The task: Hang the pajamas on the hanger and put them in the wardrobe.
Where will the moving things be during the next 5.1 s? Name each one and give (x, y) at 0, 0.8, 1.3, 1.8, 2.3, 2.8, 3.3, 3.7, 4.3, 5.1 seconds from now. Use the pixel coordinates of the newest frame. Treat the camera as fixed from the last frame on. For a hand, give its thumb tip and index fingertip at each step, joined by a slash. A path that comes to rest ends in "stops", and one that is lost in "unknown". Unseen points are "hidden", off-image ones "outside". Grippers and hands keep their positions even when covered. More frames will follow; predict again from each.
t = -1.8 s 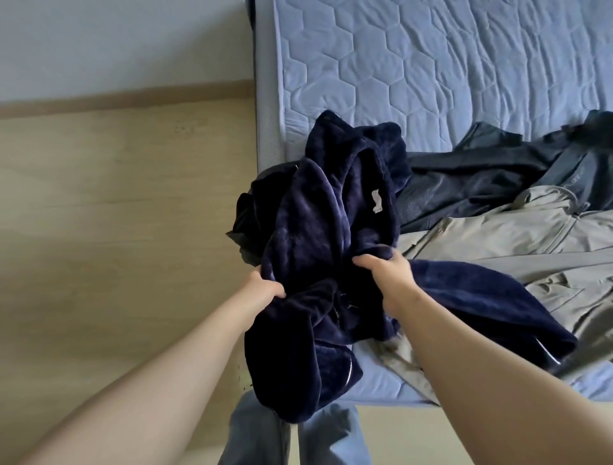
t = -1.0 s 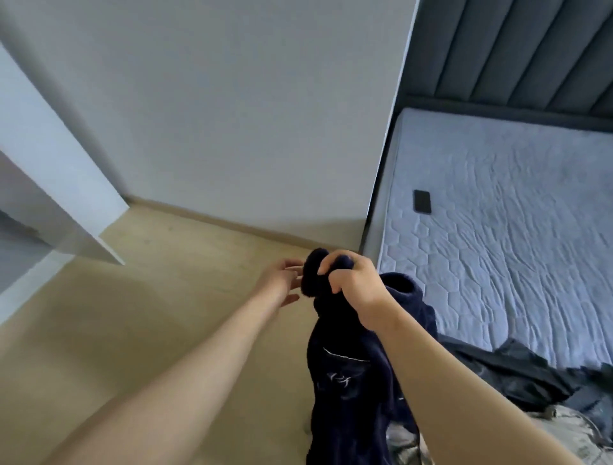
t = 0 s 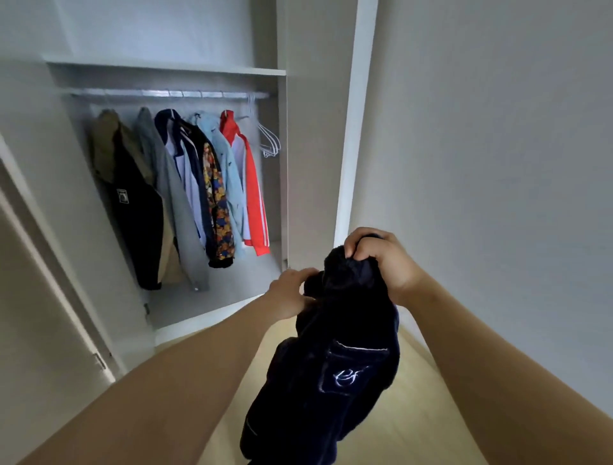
navy velvet pajama top: (326, 364) (252, 216) (214, 182) (222, 170) (231, 154) (230, 156) (231, 157) (225, 164) (209, 184) (241, 177)
white wire hanger: hidden hidden hidden hidden hidden (253, 129) (248, 123) (248, 126) (258, 140) (268, 152)
left hand: (319, 299)/(319, 271) (213, 200)/(221, 210) (182, 152)/(174, 153) (197, 121)/(195, 123) (221, 116)/(222, 117) (217, 119)/(218, 123) (217, 120)/(218, 122) (212, 125)/(210, 130) (204, 138)/(205, 137) (236, 124)/(235, 124)
right hand: (356, 261)/(349, 259) (243, 149)/(242, 142) (257, 133)/(254, 122) (249, 134)/(247, 130) (259, 129)/(257, 125) (262, 130)/(261, 128) (253, 122)/(252, 124) (254, 129)/(254, 130) (264, 147)/(263, 148) (276, 150)/(282, 150)

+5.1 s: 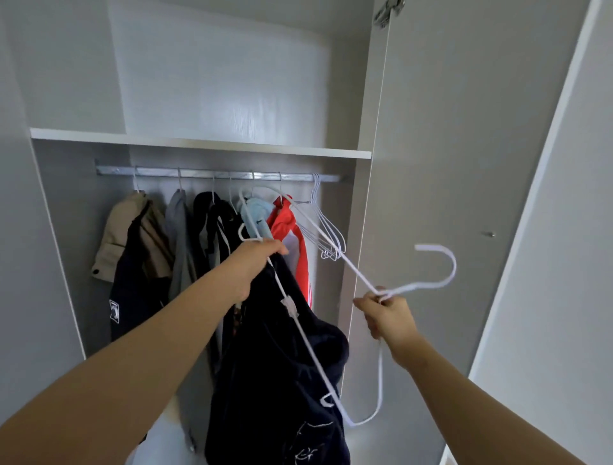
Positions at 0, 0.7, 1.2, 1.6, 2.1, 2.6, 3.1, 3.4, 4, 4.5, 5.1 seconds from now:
navy velvet pajama top: (278, 374) (230, 346) (188, 339) (231, 352) (247, 352) (247, 350) (208, 322) (205, 320) (184, 339) (223, 343) (243, 338)
white wire hanger: (340, 307) (331, 300) (326, 296) (299, 305) (319, 292) (326, 254) (256, 197) (237, 194) (193, 225) (228, 227) (273, 231)
left hand: (286, 252)/(284, 254) (221, 235)/(236, 227) (206, 220)/(219, 222) (253, 249)/(268, 240) (287, 268)/(289, 259) (263, 241)/(260, 233) (202, 193)/(193, 189) (162, 186)/(155, 184) (138, 219)/(127, 232) (186, 244)/(178, 240) (181, 250)/(194, 238)
right hand: (356, 301)/(371, 309) (352, 267)/(366, 284) (337, 263)/(349, 279) (299, 263)/(316, 278) (308, 251)/(322, 272) (289, 249)/(289, 247) (259, 332)/(263, 333) (304, 295)/(308, 284) (336, 266)/(325, 271) (272, 245)/(280, 216) (304, 250)/(310, 253)

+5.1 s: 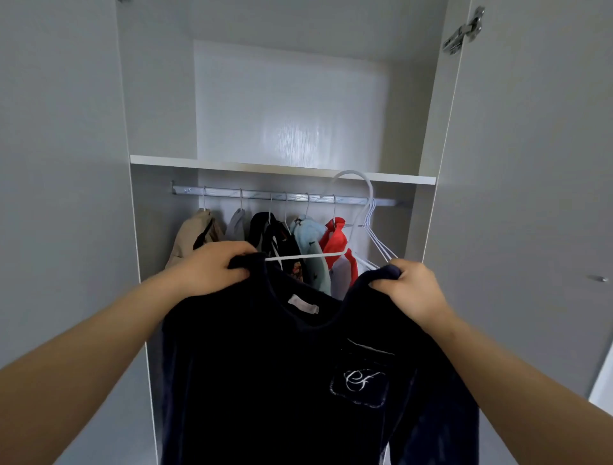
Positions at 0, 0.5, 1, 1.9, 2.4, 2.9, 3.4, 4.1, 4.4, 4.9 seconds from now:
navy velvet pajama top: (306, 369) (301, 374) (315, 394) (496, 451) (436, 363) (385, 278) (373, 259) (360, 260) (354, 262) (350, 275)
white wire hanger: (340, 259) (311, 247) (341, 269) (457, 336) (425, 296) (384, 242) (362, 218) (354, 223) (351, 224) (351, 227)
left hand: (250, 272)/(263, 261) (263, 240)/(243, 259) (299, 269)/(291, 278) (364, 307)/(366, 316) (365, 282)/(367, 286) (358, 249)/(364, 250) (344, 249)/(342, 249) (342, 254)/(335, 255) (340, 250)/(341, 243) (341, 257)/(342, 256)
right hand: (371, 281)/(379, 285) (401, 284)/(398, 278) (364, 283)/(386, 307) (471, 363)/(484, 367) (434, 315)/(439, 319) (394, 259)/(398, 259) (370, 233)/(371, 231) (361, 237)/(360, 234) (354, 239)/(352, 237) (356, 246)/(353, 247)

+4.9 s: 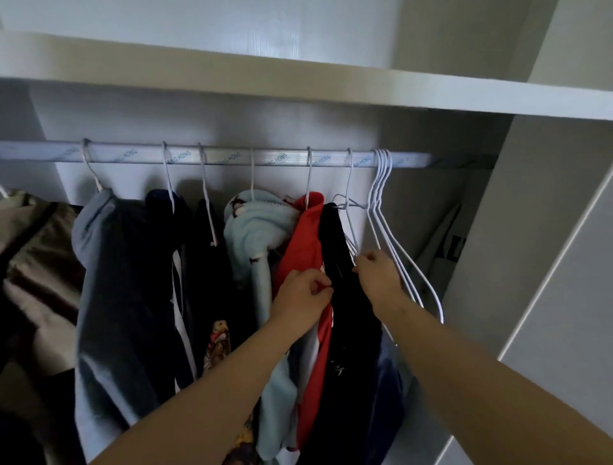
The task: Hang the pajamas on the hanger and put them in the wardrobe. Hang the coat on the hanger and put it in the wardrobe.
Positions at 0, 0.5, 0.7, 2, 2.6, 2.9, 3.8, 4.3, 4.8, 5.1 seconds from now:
navy velvet pajama top: (354, 355) (348, 400) (356, 408) outside stops
white wire hanger: (349, 221) (348, 234) (348, 234) hidden hidden hidden hidden hidden hidden hidden
left hand: (330, 288)/(332, 285) (328, 362)/(337, 366) (334, 463)/outside unknown
right hand: (358, 259)/(353, 259) (378, 358)/(374, 361) outside unknown

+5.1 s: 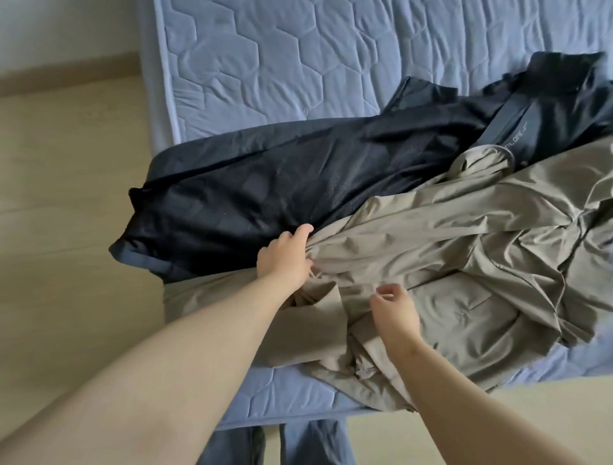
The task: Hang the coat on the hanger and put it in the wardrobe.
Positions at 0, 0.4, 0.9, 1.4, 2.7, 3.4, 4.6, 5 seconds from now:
beige coat: (441, 278) (408, 271) (378, 277) (340, 280) hidden hidden hidden hidden
left hand: (312, 253)/(307, 224) (232, 238)/(243, 237) (247, 229)/(248, 220) (283, 290)/(276, 239) unknown
right hand: (376, 296)/(375, 288) (383, 259)/(410, 228) (309, 260)/(311, 263) (296, 251)/(299, 259) unknown

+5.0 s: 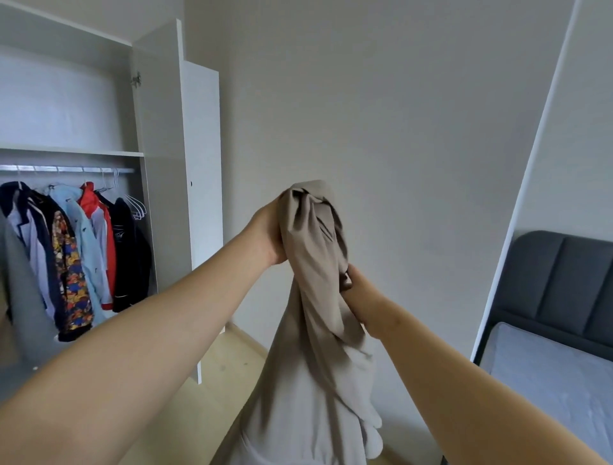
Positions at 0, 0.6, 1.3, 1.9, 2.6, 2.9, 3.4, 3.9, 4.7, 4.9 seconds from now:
beige coat: (316, 336) (307, 355) (271, 338) (277, 338) (281, 343) (252, 346) (220, 353) (260, 355) (258, 369) (260, 361)
left hand: (303, 202)/(313, 211) (304, 268)/(306, 245) (268, 188)/(275, 187) (244, 226)/(248, 216) (241, 209)/(246, 215) (258, 191)/(266, 199) (243, 205)/(251, 201) (218, 270)/(219, 270) (248, 298)/(254, 278) (217, 244)/(223, 240)
right hand: (335, 293)/(327, 269) (318, 236)/(308, 230) (281, 274)/(295, 274) (313, 206)/(301, 206) (309, 238)/(307, 254) (263, 247)/(276, 256) (243, 264)/(231, 265) (292, 239)/(286, 233) (280, 240)/(272, 246) (284, 265)/(285, 268)

